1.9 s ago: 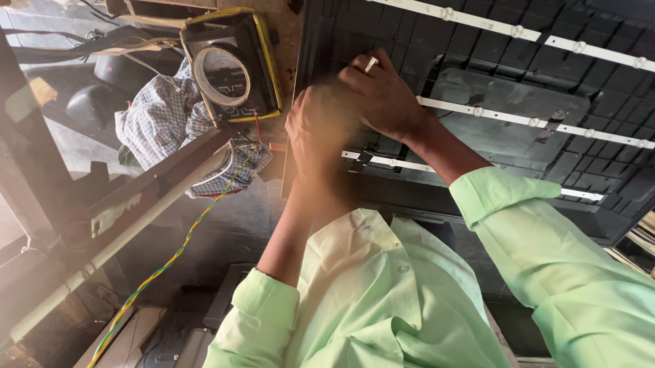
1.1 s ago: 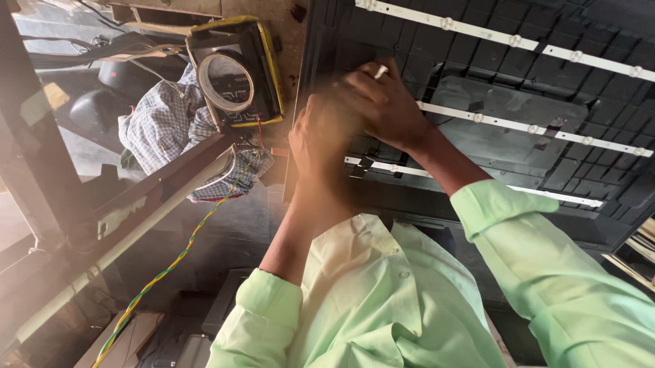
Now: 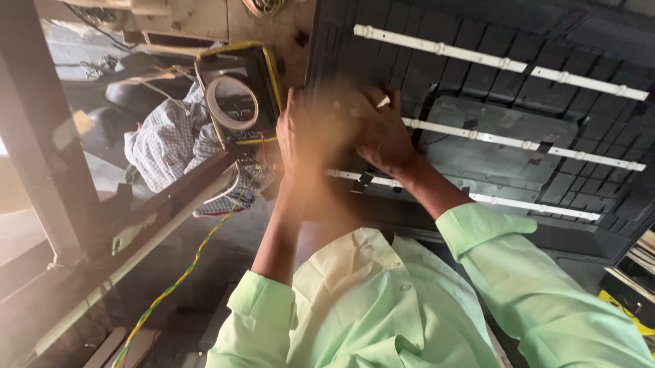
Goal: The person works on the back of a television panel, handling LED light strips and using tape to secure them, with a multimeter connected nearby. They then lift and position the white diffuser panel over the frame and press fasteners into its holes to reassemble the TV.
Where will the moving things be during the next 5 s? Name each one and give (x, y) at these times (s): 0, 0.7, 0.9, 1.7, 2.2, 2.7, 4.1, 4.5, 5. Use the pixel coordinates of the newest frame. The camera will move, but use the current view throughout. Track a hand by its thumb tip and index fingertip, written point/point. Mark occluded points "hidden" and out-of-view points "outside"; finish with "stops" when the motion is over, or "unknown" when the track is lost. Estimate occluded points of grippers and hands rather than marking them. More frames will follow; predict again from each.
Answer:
left hand: (331, 104)/(309, 99) (340, 92)/(309, 60) (351, 51)/outside (360, 47)/outside (358, 49)/outside (355, 78)/(304, 7) (337, 117)/(321, 105) (332, 108)/(314, 95) (335, 93)/(265, 40)
right hand: (352, 124)/(337, 104) (361, 117)/(354, 102) (388, 91)/(389, 76) (418, 62)/(417, 54) (418, 63)/(414, 54) (419, 58)/(422, 50) (401, 118)/(400, 115) (412, 129)/(411, 108) (525, 154)/(550, 137)

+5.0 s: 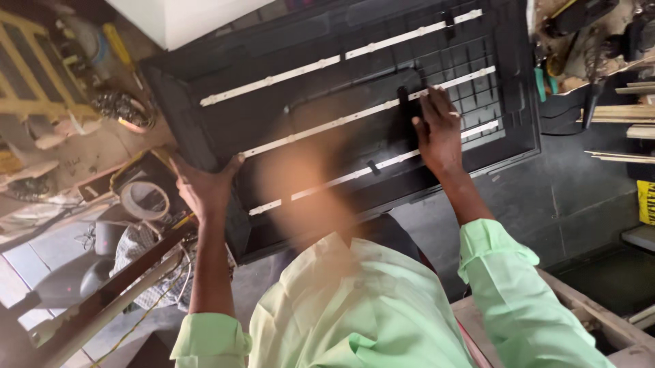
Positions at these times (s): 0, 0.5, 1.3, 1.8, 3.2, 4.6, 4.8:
white perforated diffuser sheet: (184, 15) (184, 15) (184, 15) (184, 15) (184, 15) outside (355, 73)
left hand: (242, 158)/(169, 151) (225, 162)/(155, 154) (175, 175)/(133, 165) (178, 218)/(146, 218) (116, 125)/(92, 126) outside (84, 130)/(72, 138)
right hand: (414, 117)/(421, 96) (379, 131)/(391, 97) (421, 111)/(447, 73) (511, 92)/(511, 74) outside outside (594, 30)/(596, 27)

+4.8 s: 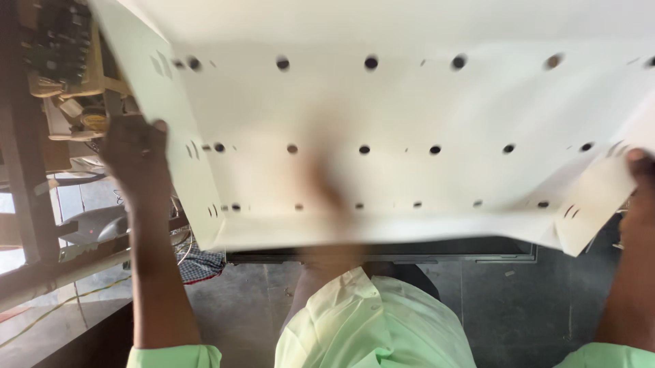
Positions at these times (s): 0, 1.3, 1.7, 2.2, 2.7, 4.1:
white perforated diffuser sheet: (384, 138) (370, 173) (368, 176) (370, 175) (373, 172) (376, 172)
left hand: (161, 126)/(151, 129) (225, 174)/(219, 169) (214, 180)/(210, 176) (213, 178)/(211, 179) (227, 180)/(221, 174) (359, 195)/(361, 181)
right hand: (612, 166)/(616, 163) (530, 180)/(546, 174) (534, 176)/(548, 166) (537, 174)/(552, 166) (516, 180)/(516, 173) (509, 175)/(511, 173)

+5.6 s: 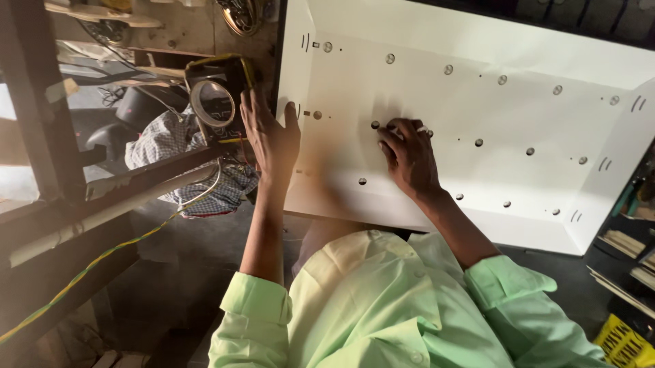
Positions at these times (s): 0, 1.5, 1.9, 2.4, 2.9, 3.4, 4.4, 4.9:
white perforated diffuser sheet: (455, 133) (462, 134) (465, 135) (467, 138) (467, 142) (455, 139) (478, 147) (483, 155)
left hand: (289, 105)/(263, 82) (299, 97)/(270, 77) (310, 82)/(297, 60) (390, 124)/(395, 85) (354, 161)/(356, 137) (291, 173)/(279, 154) (319, 181)/(303, 157) (443, 268)/(459, 224)
right hand: (384, 145)/(378, 133) (559, 224)/(573, 218) (520, 231)/(534, 226) (456, 218)/(461, 204) (428, 217)/(429, 202) (619, 241)/(628, 230) (621, 234)/(633, 238) unknown

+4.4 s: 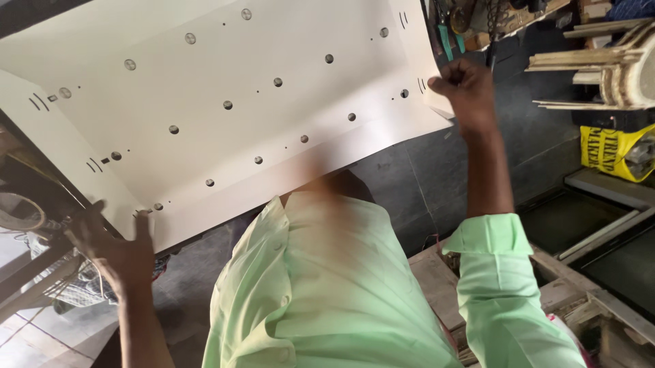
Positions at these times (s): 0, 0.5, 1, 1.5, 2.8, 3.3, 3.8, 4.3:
white perforated diffuser sheet: (246, 94) (234, 103) (249, 95) (229, 92) (250, 99) (251, 98) (251, 97) (258, 95)
left hand: (147, 213)/(108, 204) (289, 216)/(268, 173) (238, 186)/(232, 180) (226, 174)/(218, 166) (336, 131)/(346, 117) (337, 120)/(342, 120) (339, 119)/(342, 122) (348, 119)/(344, 121)

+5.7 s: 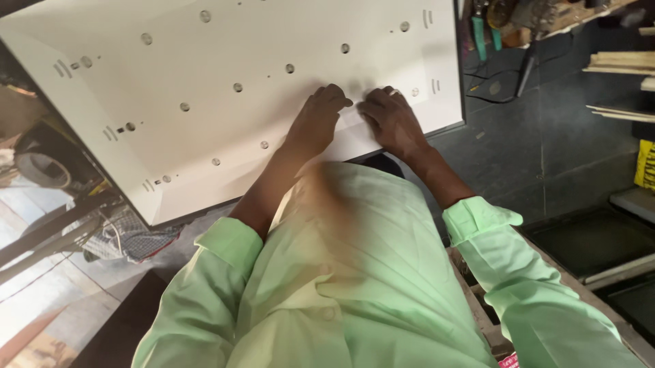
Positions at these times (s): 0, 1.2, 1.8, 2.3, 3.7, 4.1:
white perforated diffuser sheet: (261, 80) (262, 82) (260, 83) (254, 86) (216, 106) (218, 105)
left hand: (335, 116)/(346, 105) (296, 131)/(302, 127) (274, 136)/(277, 131) (247, 148)/(240, 143) (197, 175)/(181, 166) (198, 175)/(182, 165)
right hand: (363, 116)/(360, 109) (321, 135)/(315, 126) (307, 136)/(306, 128) (260, 153)/(255, 147) (209, 183)/(198, 180) (206, 184)/(198, 180)

